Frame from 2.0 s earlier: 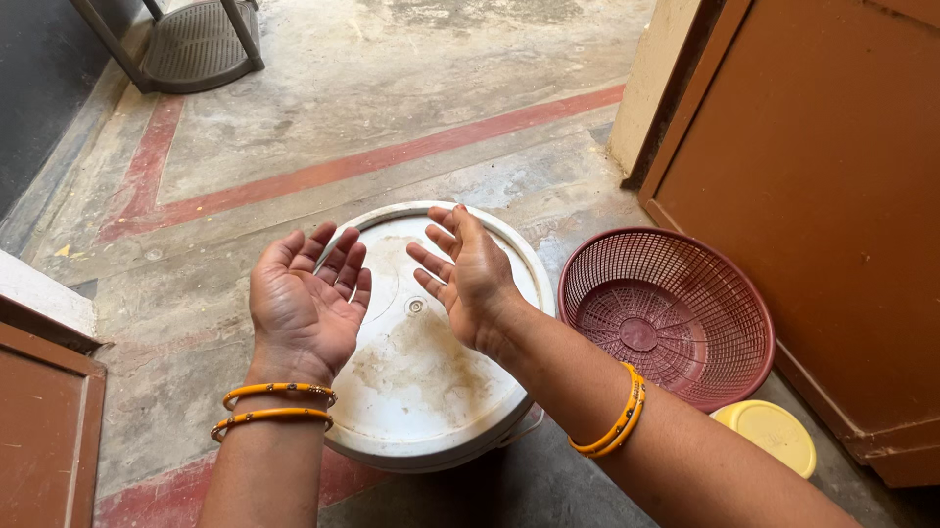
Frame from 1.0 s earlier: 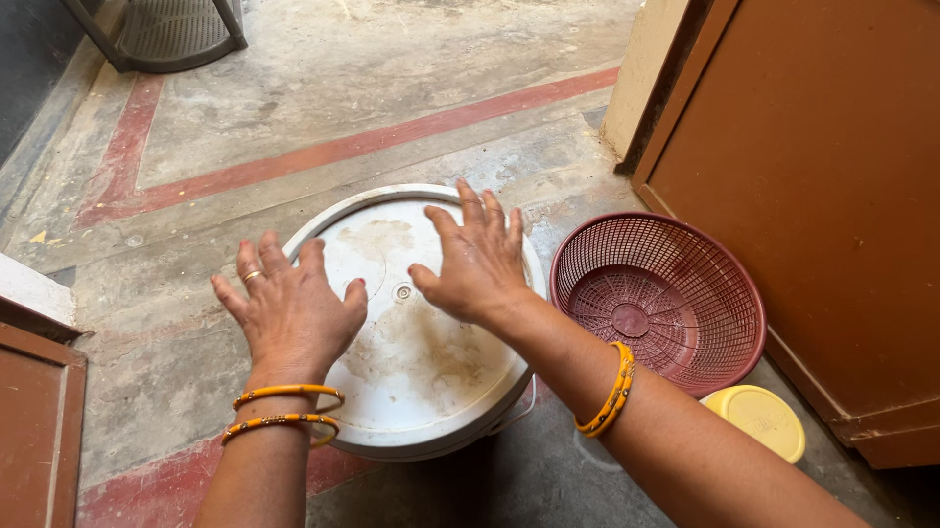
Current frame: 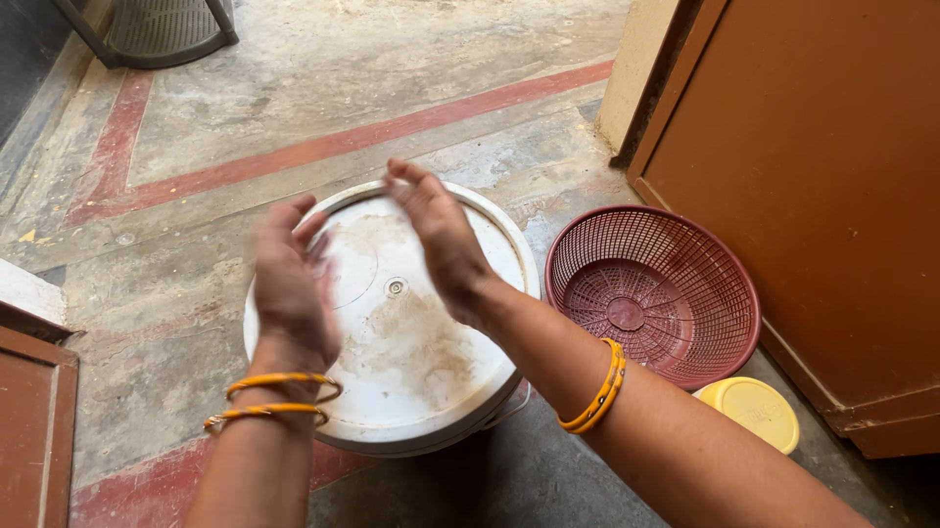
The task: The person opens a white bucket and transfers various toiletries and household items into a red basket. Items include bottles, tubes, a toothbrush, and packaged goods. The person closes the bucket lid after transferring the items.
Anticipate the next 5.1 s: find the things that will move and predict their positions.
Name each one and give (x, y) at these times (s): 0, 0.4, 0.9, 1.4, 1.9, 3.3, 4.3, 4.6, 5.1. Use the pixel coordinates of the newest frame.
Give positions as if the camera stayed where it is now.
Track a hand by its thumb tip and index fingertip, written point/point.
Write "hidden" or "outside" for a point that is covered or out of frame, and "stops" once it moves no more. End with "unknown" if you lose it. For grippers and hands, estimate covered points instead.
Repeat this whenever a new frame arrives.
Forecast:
white bucket lid: (395, 305) (395, 305) (395, 305) (395, 305) (390, 296) (118, 507) (233, 444) (268, 402) (268, 402)
left hand: (294, 219)/(311, 203) (233, 229)/(302, 192) (383, 279)/(363, 219) (323, 279)/(256, 253) (312, 276)/(270, 276) (172, 335)/(145, 326) (226, 317)/(222, 285) (316, 285)/(302, 247) (444, 310)/(449, 288)
right hand: (395, 188)/(398, 162) (472, 150)/(405, 158) (388, 284)/(380, 226) (431, 272)/(462, 211) (428, 258)/(471, 214) (158, 488)/(110, 451) (332, 333)/(326, 304) (441, 315)/(450, 279) (483, 290)/(467, 273)

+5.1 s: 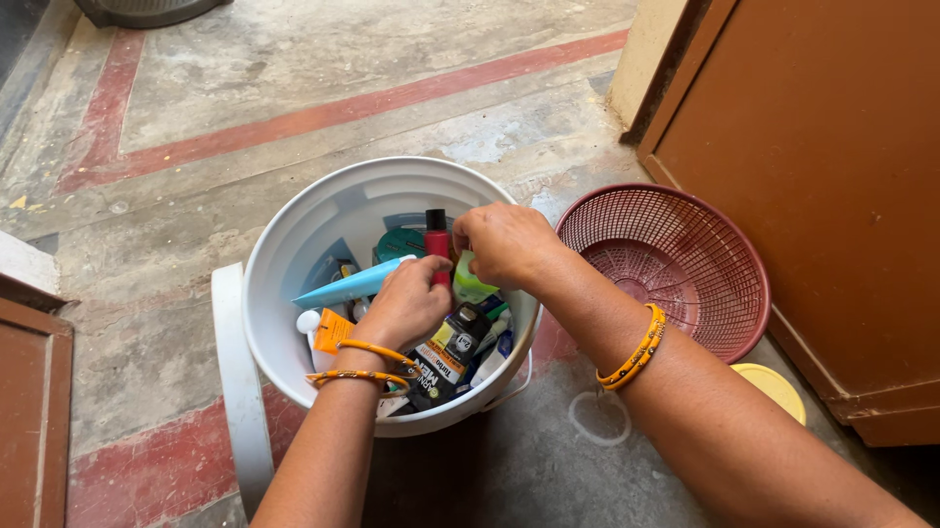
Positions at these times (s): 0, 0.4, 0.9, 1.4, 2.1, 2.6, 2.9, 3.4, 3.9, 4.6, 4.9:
light green tube: (473, 282) (478, 284) (483, 234) (640, 185) (599, 280) (606, 300) stops
dark bottle with white and yellow label: (390, 335) (390, 335) (390, 335) (390, 335) (390, 335) (390, 335) (390, 335) (373, 344) (391, 303) (560, 142) (642, 175)
left hand: (439, 288)/(445, 266) (397, 283)/(405, 264) (415, 277)/(425, 254) (517, 251)/(543, 220) (567, 291)/(587, 264) (461, 260)/(485, 235) (362, 291)/(370, 283) (361, 316)/(364, 321) (363, 274)/(362, 276) (572, 159)/(542, 112) (633, 203)/(621, 140)
right hand: (477, 268)/(462, 251) (476, 256)/(461, 244) (487, 203)/(476, 184) (648, 151)/(640, 129) (610, 297)/(618, 277) (582, 198)/(591, 192) (417, 246)/(418, 234) (404, 343)/(369, 318) (390, 335)/(368, 270) (569, 183)/(560, 116) (641, 205)/(635, 155)

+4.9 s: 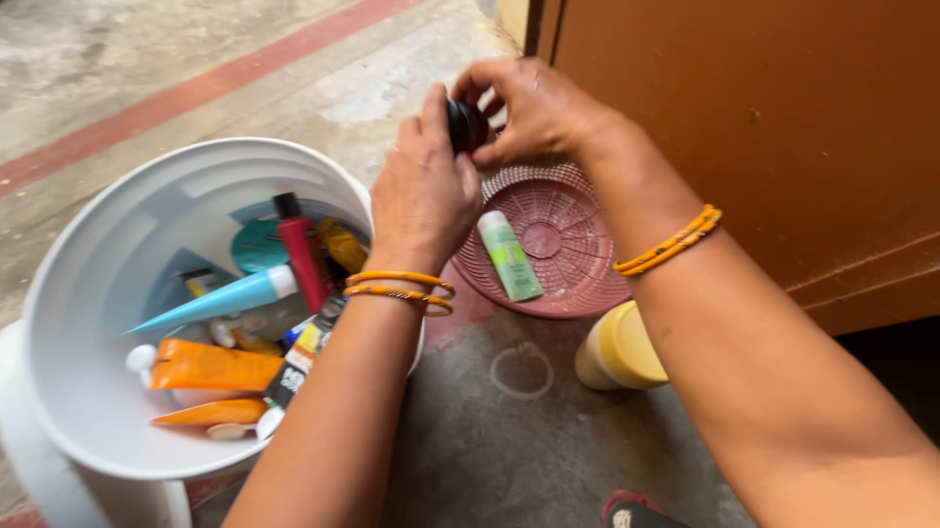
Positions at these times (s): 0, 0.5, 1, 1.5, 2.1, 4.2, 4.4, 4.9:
dark bottle with white and yellow label: (467, 125) (508, 175) (495, 183) (481, 197) stops
light blue tube with white cap: (220, 301) (220, 301) (220, 301) (220, 301) (157, 309) (470, 154) (491, 226) (494, 266)
left hand: (461, 160)/(429, 87) (503, 225)/(485, 162) (495, 244)/(492, 187) (433, 163)/(409, 96) (201, 329)/(198, 277) (450, 198)/(444, 170) (481, 247)/(476, 214) (496, 258)/(486, 232)
right hand: (475, 161)/(459, 102) (512, 192)/(510, 152) (502, 194)/(502, 173) (420, 90)/(422, 77) (195, 298)/(189, 274) (492, 170)/(478, 139) (522, 251)/(506, 223) (503, 252)/(502, 237)

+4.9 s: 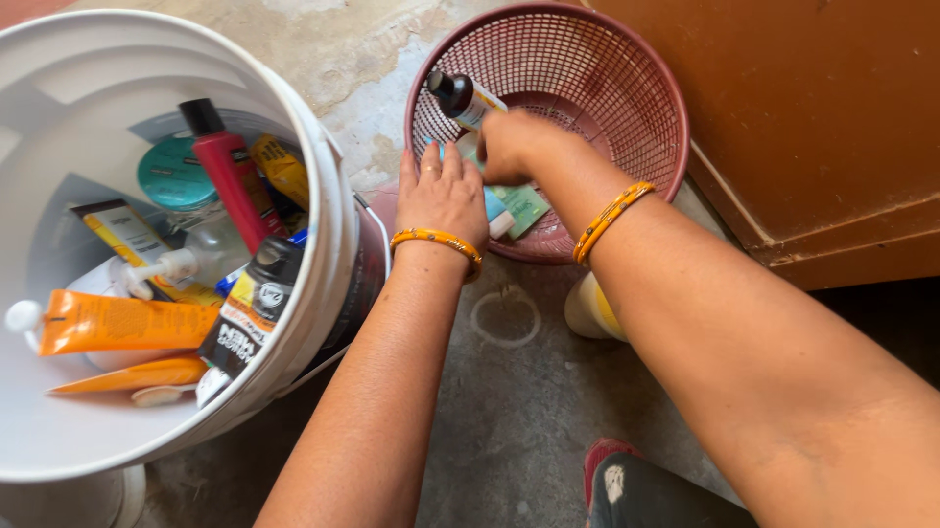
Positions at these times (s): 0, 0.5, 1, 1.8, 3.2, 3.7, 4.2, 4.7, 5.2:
orange tube with orange cap: (128, 324) (127, 327) (127, 330) (135, 327) (481, 146) (519, 180) stops
white square pump bottle: (110, 301) (110, 301) (110, 301) (110, 301) (110, 301) (110, 301) (110, 301) (110, 301) (75, 350)
left hand: (472, 184)/(460, 151) (141, 153)/(99, 59) (48, 347)/(24, 307) (26, 356)/(43, 339) (465, 220)/(451, 134) (445, 167)/(430, 106) (88, 231)/(42, 123) (3, 344)/(2, 323) (45, 332)/(5, 315)
right hand: (482, 177)/(481, 158) (102, 51)/(98, 40) (94, 322)/(62, 283) (83, 368)/(55, 310) (466, 164)/(469, 128) (430, 79)/(424, 62) (44, 80)/(47, 71) (31, 322)/(10, 300) outside

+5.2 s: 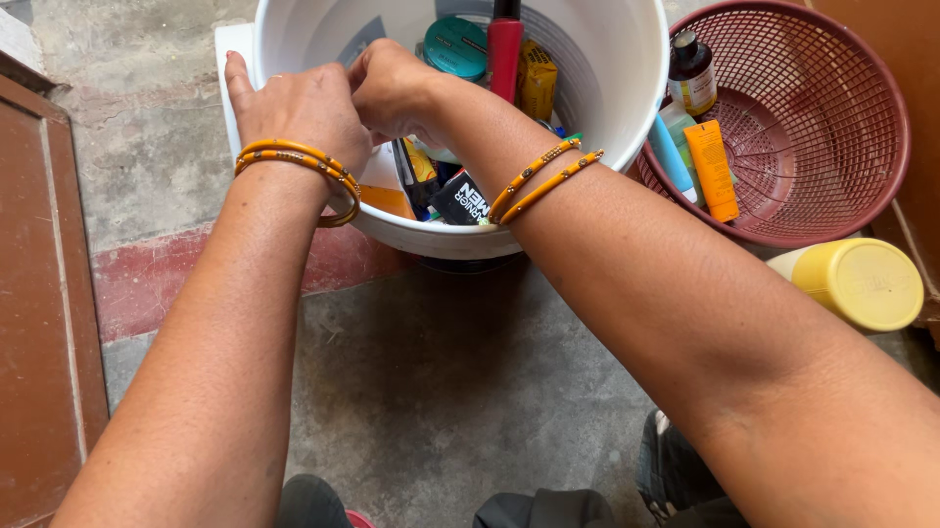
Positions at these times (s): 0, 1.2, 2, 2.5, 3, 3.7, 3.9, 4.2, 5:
white square pump bottle: (367, 158) (358, 76) (402, 15) outside outside (794, 118) (800, 129) (817, 132) (798, 144)
left hand: (366, 133)/(341, 107) (380, 96)/(303, 49) (406, 48)/outside outside outside (767, 179)/(805, 113) (759, 186)/(795, 123) (756, 179)/(796, 117) outside

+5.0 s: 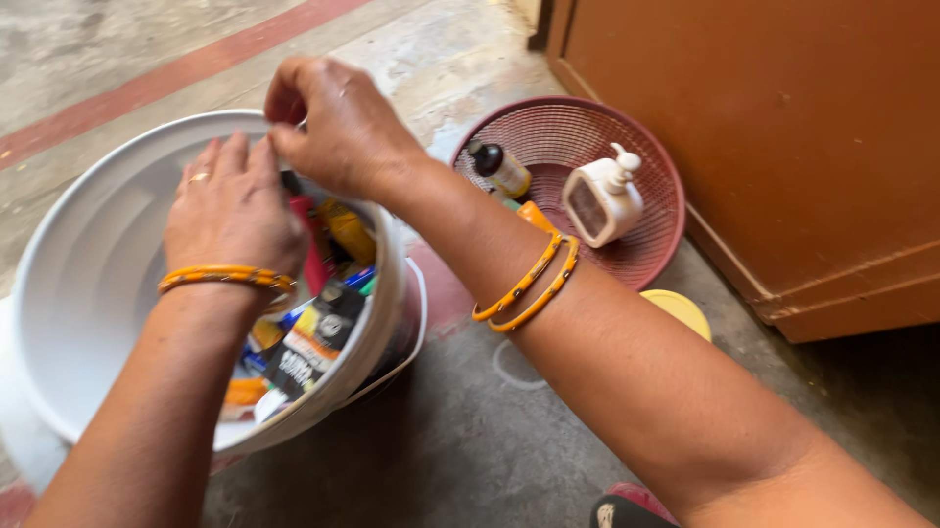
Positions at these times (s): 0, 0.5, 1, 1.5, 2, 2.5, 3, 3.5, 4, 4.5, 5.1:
clear pump bottle of yellowish liquid: (266, 296) (266, 296) (266, 296) (269, 313) (237, 313) (184, 303) (194, 241) (235, 181) (459, 132) (585, 210) (572, 267)
left hand: (284, 201)/(269, 140) (197, 334)/(188, 305) (243, 321)/(225, 302) (252, 319)/(223, 312) (173, 306)/(160, 300) (99, 272)/(82, 272) (120, 280)/(75, 233) (165, 219)/(141, 181) (416, 147)/(403, 113) (567, 226)/(556, 202) (565, 270)/(560, 246)
right hand: (281, 131)/(285, 119) (229, 308)/(205, 297) (264, 314)/(236, 297) (275, 311)/(245, 286) (267, 330)/(219, 287) (167, 350)/(136, 267) (139, 301)/(137, 216) (186, 236)/(167, 153) (440, 171)/(431, 107) (594, 236)/(580, 193) (586, 290)/(572, 246)

